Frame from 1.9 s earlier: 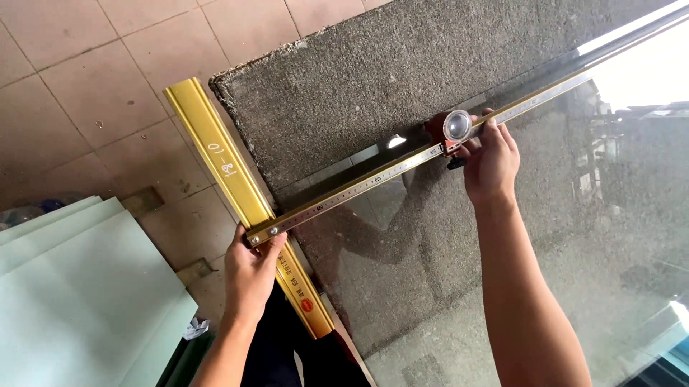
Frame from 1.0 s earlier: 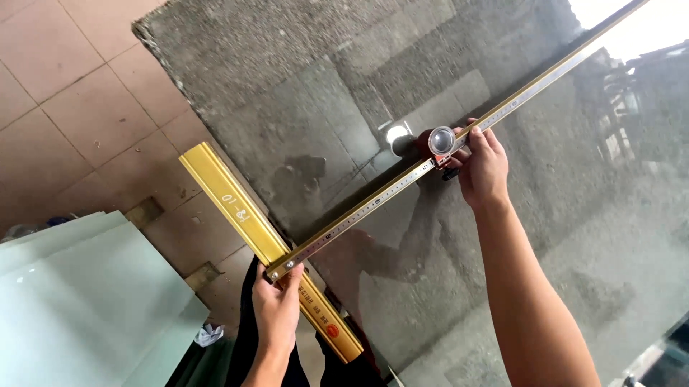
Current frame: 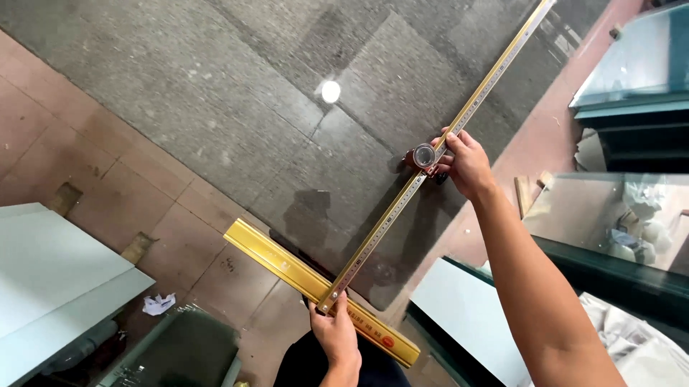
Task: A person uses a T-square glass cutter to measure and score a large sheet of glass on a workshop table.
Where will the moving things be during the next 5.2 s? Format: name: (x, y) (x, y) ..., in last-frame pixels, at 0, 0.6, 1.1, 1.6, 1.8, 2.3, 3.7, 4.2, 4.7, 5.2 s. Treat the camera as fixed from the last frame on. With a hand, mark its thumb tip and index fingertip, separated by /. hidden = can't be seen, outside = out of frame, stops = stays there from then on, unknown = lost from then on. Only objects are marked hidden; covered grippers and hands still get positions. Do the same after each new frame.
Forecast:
gold T-square glass cutter: (409, 193) (472, 262) (467, 328) outside outside outside outside outside outside outside
left hand: (340, 292)/(309, 301) (413, 349)/(388, 347) outside/(435, 353) outside outside outside outside outside outside outside
right hand: (448, 134)/(442, 133) (517, 207)/(511, 208) (555, 279)/(553, 272) outside outside outside outside outside outside outside

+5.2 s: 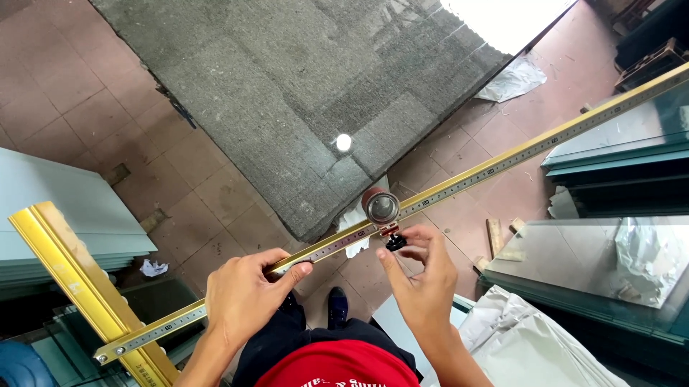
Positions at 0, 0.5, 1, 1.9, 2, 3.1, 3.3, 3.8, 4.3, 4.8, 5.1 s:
gold T-square glass cutter: (305, 256) (256, 245) (153, 150) outside outside (208, 17) (197, 0) outside outside (254, 66) (300, 116)
left hand: (307, 262)/(297, 274) (257, 250)/(246, 262) (149, 152)/(144, 162) (138, 76)/(129, 77) (144, 76)/(135, 77) (154, 84)/(151, 92) (140, 68)/(140, 78) (122, 45)/(121, 56) (129, 54)/(125, 64) (190, 119)/(188, 125) (235, 176)/(232, 187)
right hand: (379, 251)/(402, 236) (327, 240)/(333, 257) (191, 162)/(218, 149) outside outside outside outside outside outside (286, 39)/(278, 44) (330, 86)/(321, 92)

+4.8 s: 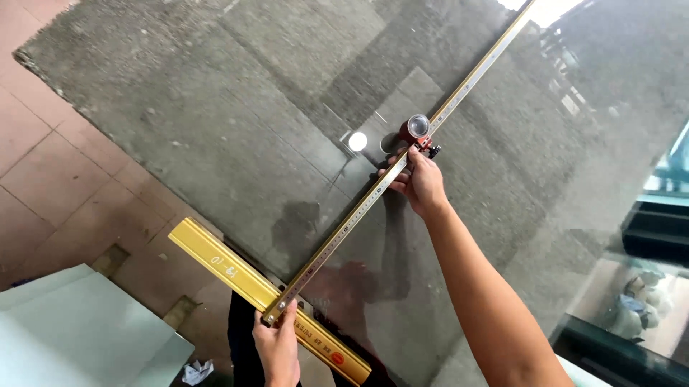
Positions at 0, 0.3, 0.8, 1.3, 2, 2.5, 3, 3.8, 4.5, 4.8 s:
gold T-square glass cutter: (371, 197) (441, 265) (527, 349) outside outside outside outside outside outside outside
left hand: (292, 300)/(281, 297) (366, 364)/(357, 370) outside outside outside outside outside outside outside outside
right hand: (413, 147)/(398, 153) (480, 217)/(465, 224) (570, 304)/(554, 306) (614, 384)/(605, 372) outside outside outside outside outside outside

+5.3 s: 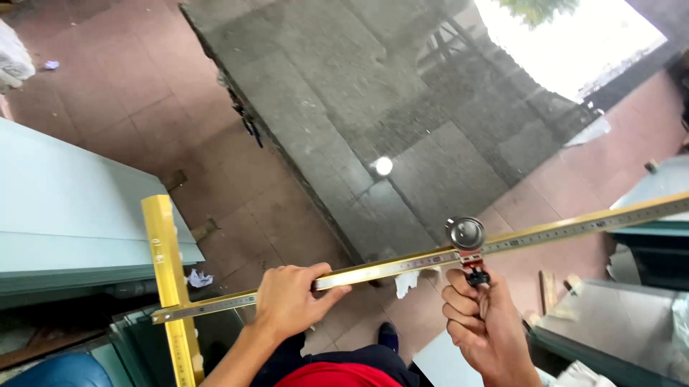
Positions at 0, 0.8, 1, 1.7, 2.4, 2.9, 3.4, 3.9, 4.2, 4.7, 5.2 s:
gold T-square glass cutter: (334, 279) (302, 54) (301, 30) (302, 14) (293, 33) (279, 25) (297, 46) (362, 131) (401, 184) (472, 272) (446, 273)
left hand: (347, 285)/(327, 288) (199, 113)/(185, 103) (213, 106)/(205, 99) (241, 100)/(231, 100) (228, 87)/(226, 94) (215, 70)/(212, 78) (229, 97)/(224, 106) (289, 196)/(274, 205) (324, 252)/(305, 258) (393, 340)/(362, 346) unknown
right hand: (471, 267)/(475, 295) (357, 24)/(350, 26) outside outside outside/(331, 3) outside (342, 10)/(334, 16) (407, 87)/(398, 91) (450, 138)/(439, 143) (527, 221)/(514, 225) (513, 249)/(500, 246)

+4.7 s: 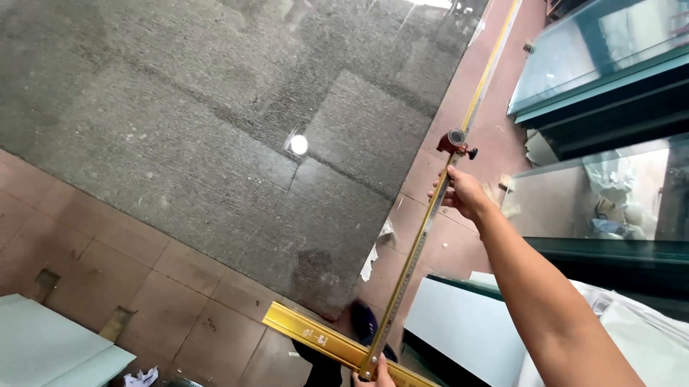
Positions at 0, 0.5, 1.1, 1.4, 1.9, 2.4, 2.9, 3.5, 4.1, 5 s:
gold T-square glass cutter: (420, 242) (390, 286) outside outside outside outside outside outside outside (195, 277)
right hand: (449, 165)/(440, 175) (450, 222)/(436, 221) outside outside outside/(670, 259) outside/(679, 287) outside outside (635, 331)/(630, 372) (293, 215)/(265, 221)

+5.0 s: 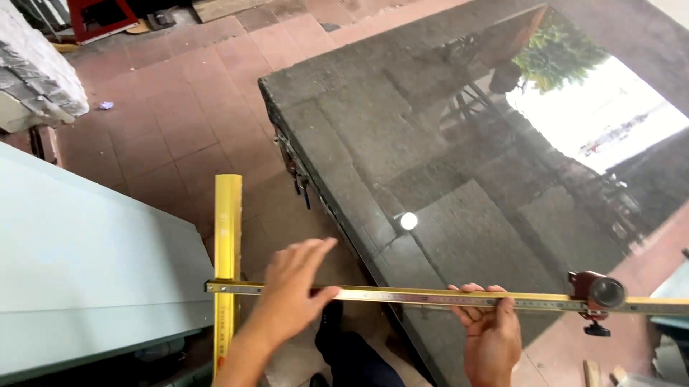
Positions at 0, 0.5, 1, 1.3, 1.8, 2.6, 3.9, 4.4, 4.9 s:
gold T-square glass cutter: (415, 297) (396, 136) (386, 108) (385, 104) (392, 127) (348, 108) (456, 256) (537, 363) outside
left hand: (339, 294)/(331, 245) (276, 188)/(262, 178) (302, 170)/(292, 167) (302, 165)/(291, 163) (311, 191)/(302, 195) (284, 145)/(276, 155) unknown
right hand: (511, 298)/(487, 291) (477, 103)/(460, 105) (450, 65)/(443, 70) (445, 63)/(440, 68) (443, 87)/(435, 94) (405, 74)/(398, 78) (515, 211)/(504, 214) (603, 311)/(587, 313) (608, 374)/(592, 370)

